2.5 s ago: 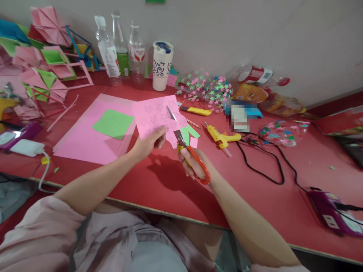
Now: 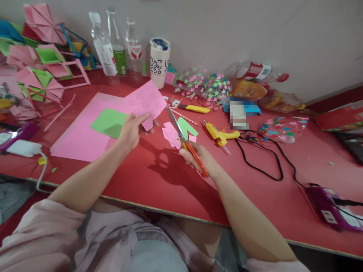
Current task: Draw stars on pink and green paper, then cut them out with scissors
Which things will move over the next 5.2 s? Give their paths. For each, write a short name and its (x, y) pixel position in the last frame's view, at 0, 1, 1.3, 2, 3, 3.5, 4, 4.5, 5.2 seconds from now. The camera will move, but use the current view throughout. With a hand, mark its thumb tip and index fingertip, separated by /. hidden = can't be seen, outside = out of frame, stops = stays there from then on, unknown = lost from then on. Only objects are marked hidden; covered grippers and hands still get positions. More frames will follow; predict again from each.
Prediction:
scissors with red and yellow handles: (186, 144) (181, 147) (180, 147) (178, 147) (180, 146) (179, 146) (179, 145) (181, 144) (199, 135)
pink paper with drawn stars: (146, 103) (150, 107) (151, 107) (153, 109) (157, 112) (159, 115) (164, 119) (166, 123) (175, 135)
left hand: (151, 115)/(153, 121) (154, 118)/(155, 125) (154, 118)/(155, 126) (157, 119)/(155, 127) (160, 121)/(158, 132) (166, 124)/(163, 136) (170, 128)/(165, 141) (173, 132)/(166, 146) (181, 148)/(175, 153)
right hand: (174, 150)/(186, 154) (172, 150)/(182, 158) (170, 149)/(182, 158) (171, 147)/(177, 159) (171, 146)/(179, 158) (173, 146)/(176, 159) (173, 145)/(175, 159) (174, 142)/(176, 156) (182, 141)/(190, 151)

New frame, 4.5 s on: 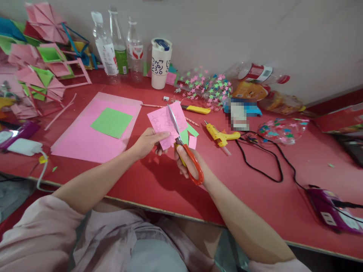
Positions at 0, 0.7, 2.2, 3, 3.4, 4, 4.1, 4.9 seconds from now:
scissors with red and yellow handles: (181, 144) (200, 136) (181, 148) (177, 148) stops
pink paper with drawn stars: (167, 124) (176, 135) (156, 106) (153, 104) (157, 108) (161, 112) (161, 112) (165, 116)
left hand: (174, 133)/(166, 146) (182, 149)/(176, 154) (159, 121)/(157, 124) (160, 119)/(158, 124) (163, 123)/(159, 127) (166, 127)/(162, 131) (166, 127)/(163, 131) (172, 131)/(166, 136)
right hand: (175, 143)/(177, 157) (182, 141)/(191, 151) (172, 155)/(185, 160) (168, 149)/(177, 161) (169, 149)/(177, 161) (169, 148)/(178, 160) (170, 148)/(178, 161) (172, 146)/(176, 159)

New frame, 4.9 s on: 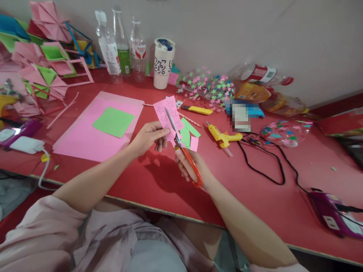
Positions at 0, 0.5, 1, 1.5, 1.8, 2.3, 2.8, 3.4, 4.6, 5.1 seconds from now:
scissors with red and yellow handles: (181, 147) (182, 146) (186, 143) (203, 131) (196, 134) (190, 136) (189, 127) (183, 137) (186, 136) (196, 130)
pink paper with drawn stars: (167, 116) (170, 121) (166, 126) (166, 131) (169, 133) hidden hidden hidden hidden hidden
green paper strip with drawn stars: hidden hidden hidden hidden hidden hidden hidden hidden (175, 148) (183, 141)
bunch of pink paper strips: (175, 138) (175, 138) (175, 138) (175, 138) (175, 138) (175, 138) (177, 140) (170, 147) (157, 160) (157, 160)
bunch of green paper strips: (188, 132) (188, 132) (188, 132) (188, 132) (188, 132) (193, 130) (191, 132) (179, 148) (165, 165) (165, 165)
left hand: (175, 132)/(168, 136) (173, 136)/(172, 140) (170, 134)/(167, 138) (165, 141)/(161, 145) (168, 142)/(160, 147) (166, 137)/(161, 141) (167, 135)/(166, 133) (172, 147)/(174, 140) (170, 136)/(172, 136) (176, 138)/(178, 133)
right hand: (174, 146)/(178, 160) (173, 146)/(178, 159) (180, 140)/(183, 155) (196, 137)/(203, 142) (196, 141)/(199, 138) (192, 144)/(195, 139) (193, 140)/(192, 134) (185, 145)/(186, 137) (181, 145)/(187, 144) (186, 141)/(192, 137)

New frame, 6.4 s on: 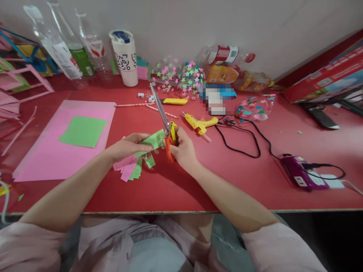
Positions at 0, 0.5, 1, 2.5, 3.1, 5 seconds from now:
scissors with red and yellow handles: (168, 130) (182, 123) (180, 125) (162, 145) (162, 146) (168, 138)
green paper strip with drawn stars: (150, 143) (154, 135) (147, 138) (119, 123) (119, 124) (124, 115)
left hand: (156, 149)/(158, 148) (148, 142)/(159, 135) (160, 140)/(160, 151) (136, 115)/(139, 133) (136, 115)/(139, 134) (118, 108)/(116, 104)
right hand: (160, 142)/(167, 136) (167, 132)/(175, 131) (161, 135)/(169, 133) (152, 151)/(169, 155) (152, 153)/(164, 156) (156, 143)/(172, 148)

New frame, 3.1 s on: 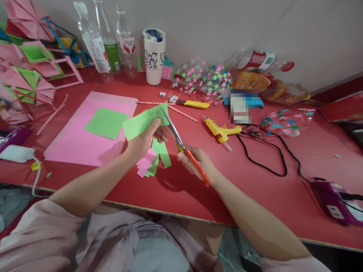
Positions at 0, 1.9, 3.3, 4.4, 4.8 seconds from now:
scissors with red and yellow handles: (183, 149) (190, 141) (187, 144) (184, 148) (185, 148)
green paper strip with drawn stars: (146, 122) (152, 113) (162, 128) (164, 131) (164, 131)
left hand: (165, 115)/(163, 134) (148, 105)/(146, 101) (164, 119)/(157, 125) (169, 119)/(158, 128) (170, 119)/(158, 127)
right hand: (173, 155)/(183, 159) (178, 145)/(192, 152) (182, 148)/(188, 157) (176, 148)/(181, 159) (176, 147)/(184, 159)

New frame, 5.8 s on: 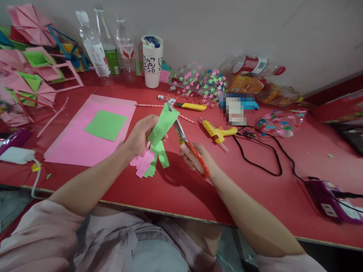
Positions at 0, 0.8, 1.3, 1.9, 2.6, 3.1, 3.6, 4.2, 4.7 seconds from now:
scissors with red and yellow handles: (184, 141) (187, 138) (183, 142) (180, 147) (179, 149) (178, 149) (178, 150) (179, 149) (181, 147)
green paper strip with drawn stars: (163, 125) (162, 114) (155, 115) (142, 113) (136, 108) (136, 107) (137, 107) (138, 107) (141, 102)
left hand: (161, 117)/(160, 126) (162, 119)/(160, 120) (160, 118)/(162, 126) (154, 117)/(154, 124) (155, 115)/(154, 127) (154, 116)/(155, 128) stops
right hand: (178, 142)/(185, 154) (179, 140)/(186, 154) (175, 144)/(180, 156) (169, 149)/(179, 159) (168, 154)/(180, 161) (167, 156)/(181, 161) (168, 154)/(180, 161) (170, 151)/(181, 161) (172, 150)/(183, 160)

